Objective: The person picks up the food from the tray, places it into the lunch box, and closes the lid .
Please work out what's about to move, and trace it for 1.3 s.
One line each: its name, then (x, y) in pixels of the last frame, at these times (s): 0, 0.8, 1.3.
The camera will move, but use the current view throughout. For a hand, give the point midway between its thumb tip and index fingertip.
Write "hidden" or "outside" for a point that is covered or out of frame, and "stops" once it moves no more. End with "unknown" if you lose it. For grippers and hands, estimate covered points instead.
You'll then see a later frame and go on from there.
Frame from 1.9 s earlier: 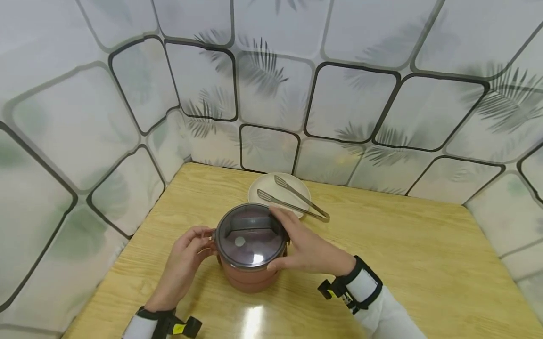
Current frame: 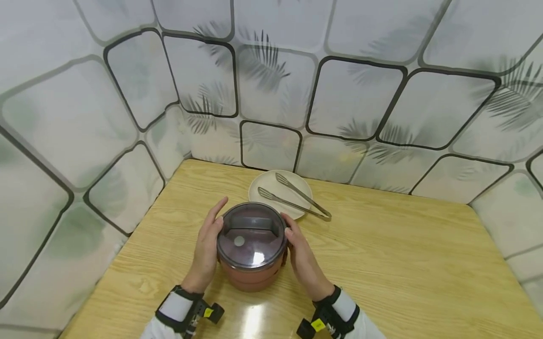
left hand: (224, 207) (223, 218) unknown

